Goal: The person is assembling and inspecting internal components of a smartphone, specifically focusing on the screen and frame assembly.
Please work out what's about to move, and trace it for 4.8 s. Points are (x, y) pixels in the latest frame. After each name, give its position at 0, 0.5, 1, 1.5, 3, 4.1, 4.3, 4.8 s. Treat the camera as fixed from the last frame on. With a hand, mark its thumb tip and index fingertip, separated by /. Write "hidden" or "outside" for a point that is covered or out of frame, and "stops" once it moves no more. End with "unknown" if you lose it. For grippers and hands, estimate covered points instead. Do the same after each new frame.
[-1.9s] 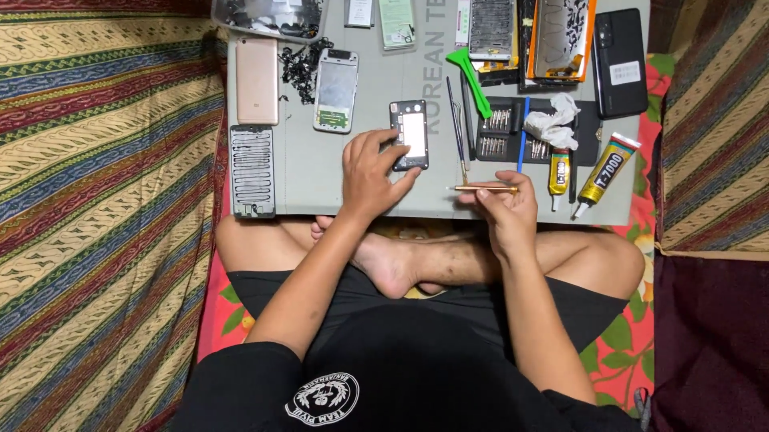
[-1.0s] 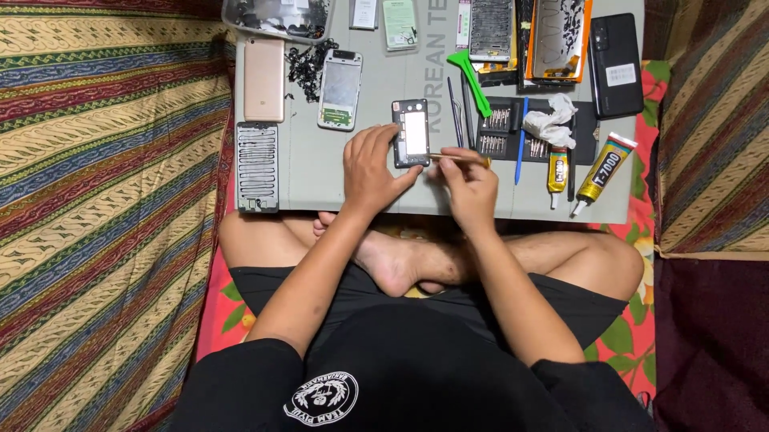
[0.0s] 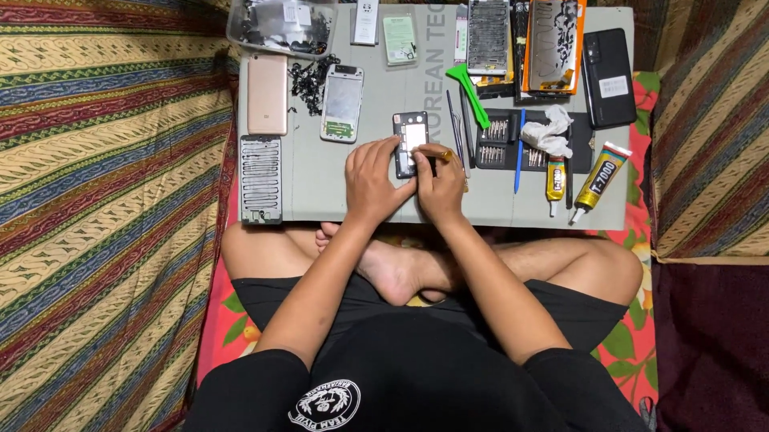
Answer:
right hand: (418, 153)/(417, 152) (420, 152)/(416, 153) (417, 153)/(415, 152) (417, 152)/(415, 152) (413, 152)/(414, 150) (417, 138)/(417, 136) (407, 132)/(412, 124) (420, 133)/(423, 132)

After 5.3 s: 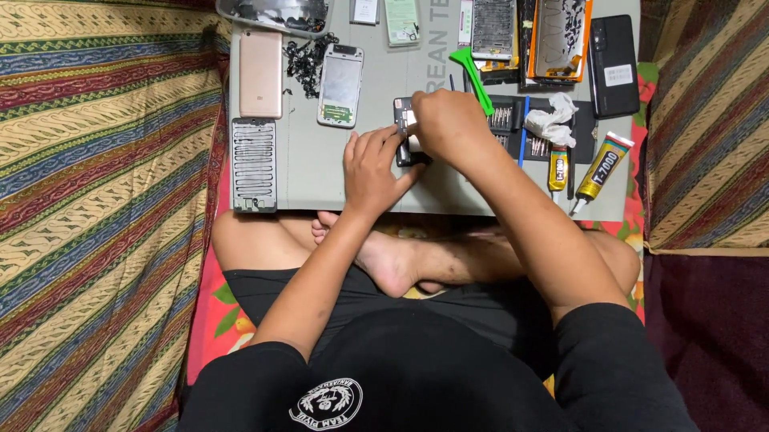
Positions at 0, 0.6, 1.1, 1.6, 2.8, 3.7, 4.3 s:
left hand: (426, 166)/(404, 138) (426, 168)/(402, 135) (426, 169)/(394, 125) stops
right hand: (418, 128)/(431, 118) (414, 124)/(427, 122) (421, 123)/(427, 121) (421, 123)/(429, 120) (407, 123)/(418, 123) (414, 125)/(415, 95) (420, 142)/(441, 125)

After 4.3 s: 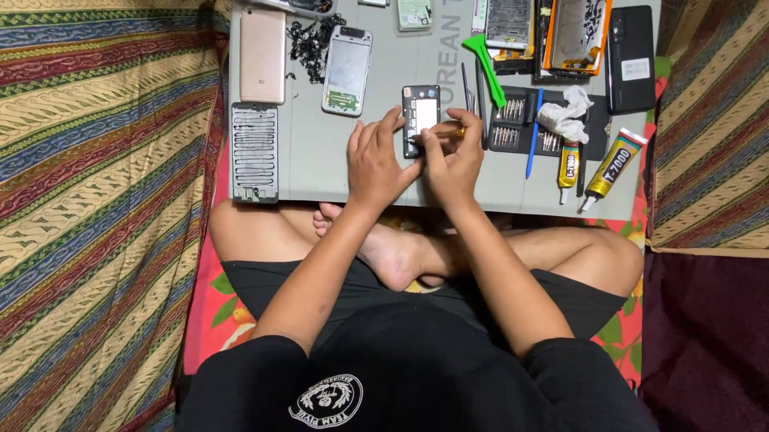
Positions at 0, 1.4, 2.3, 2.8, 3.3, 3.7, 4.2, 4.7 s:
right hand: (426, 130)/(449, 113) (405, 125)/(403, 114) (399, 114)/(414, 108) (397, 124)/(413, 114) (397, 121)/(404, 103) (397, 133)/(401, 122) (407, 126)/(414, 110) (404, 131)/(406, 113)

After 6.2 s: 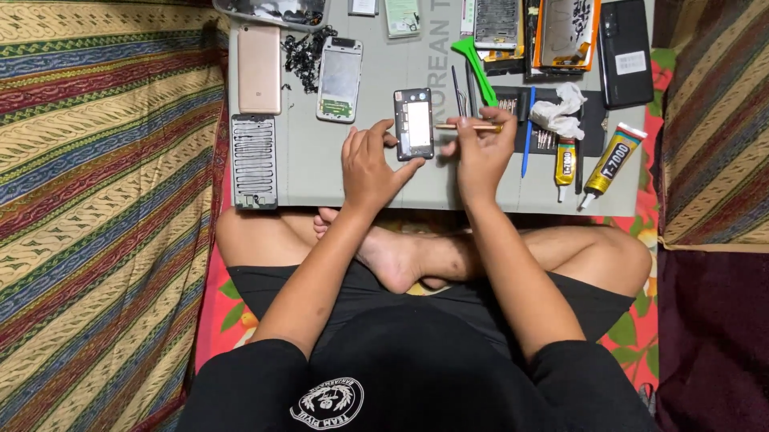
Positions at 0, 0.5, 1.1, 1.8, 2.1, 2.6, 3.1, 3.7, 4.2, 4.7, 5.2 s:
gold precision screwdriver: (469, 127) (453, 146) (450, 147) (446, 148) (444, 148) (441, 149) (429, 154) hidden hidden hidden hidden
thin dark blue brush: (459, 103) (456, 115) (451, 122) stops
left hand: (421, 161)/(391, 124) (420, 159)/(396, 125) (419, 159)/(400, 125) (413, 160)/(400, 127) (410, 160)/(399, 126) (412, 162)/(400, 128) (408, 162)/(401, 128) (403, 158)/(400, 127) (404, 158)/(398, 132) (399, 158)/(399, 133) (399, 153)/(404, 133)
right hand: (461, 119)/(483, 112) (448, 139)/(465, 129) (448, 139)/(463, 130) (420, 146)/(422, 135) (413, 143)/(415, 136) (424, 147)/(440, 140) (414, 151)/(424, 145) (403, 149)/(403, 141) (401, 147)/(401, 142) (399, 148)/(400, 146) (407, 147)/(410, 135)

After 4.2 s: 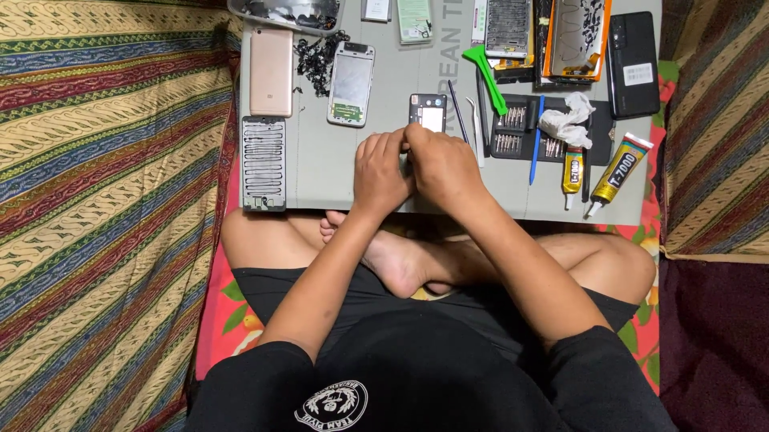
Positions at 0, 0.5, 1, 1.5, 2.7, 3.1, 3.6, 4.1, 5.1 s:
small black smartphone: (427, 127) (426, 127) (426, 128) (425, 129) (385, 113) (396, 119) (402, 123) (406, 125) (402, 119)
gold precision screwdriver: hidden hidden hidden hidden (437, 137) (408, 158) stops
thin dark blue brush: (464, 131) (464, 131) (464, 131) (465, 123) (492, 132) stops
left hand: (413, 162)/(409, 137) (408, 163)/(410, 138) (408, 158)/(415, 138) (431, 164)/(425, 148) (386, 148)/(354, 111) (394, 144)/(382, 117) (400, 147)/(389, 120) (402, 153)/(393, 124) (398, 147)/(388, 120)
right hand: (412, 151)/(412, 147) (410, 153)/(411, 151) (418, 152)/(422, 140) (460, 147)/(460, 139) (423, 160)/(425, 145) (482, 277)/(437, 166) unknown

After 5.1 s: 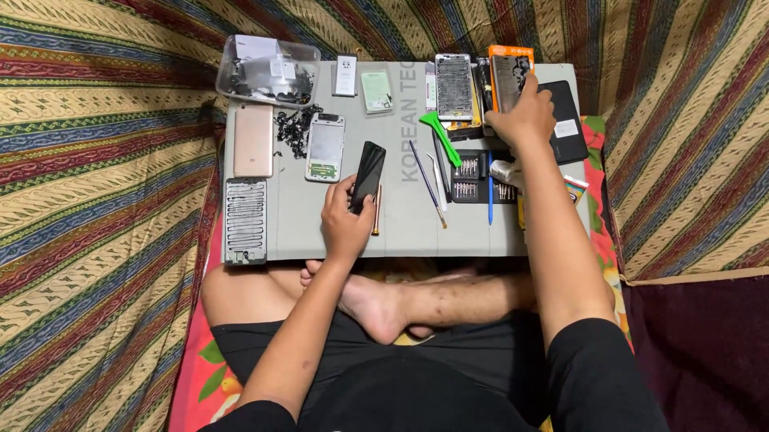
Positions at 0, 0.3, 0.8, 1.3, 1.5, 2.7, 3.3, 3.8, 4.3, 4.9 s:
small black smartphone: (368, 176) (367, 177) (367, 177) (367, 176) (367, 176) (368, 180) (365, 178) (364, 177) (245, 140) (252, 136)
orange box stacked with phone screens: (513, 86) (532, 75) (523, 82) (571, 83) (542, 86) (517, 91) stops
left hand: (366, 200)/(355, 178) (365, 201)/(355, 179) (365, 201)/(355, 179) (365, 200)/(355, 178) (366, 201)/(355, 178) (364, 199)/(352, 189) (363, 197)/(350, 192) (348, 193)/(343, 183) (277, 160)/(223, 140) (275, 154)/(230, 137)
right hand: (492, 118)/(533, 75) (512, 109)/(550, 72) (502, 114)/(540, 81) (542, 115)/(583, 88) (519, 119)/(558, 85) (383, 189)/(388, 163) (390, 186)/(388, 168) (385, 188)/(394, 187) stops

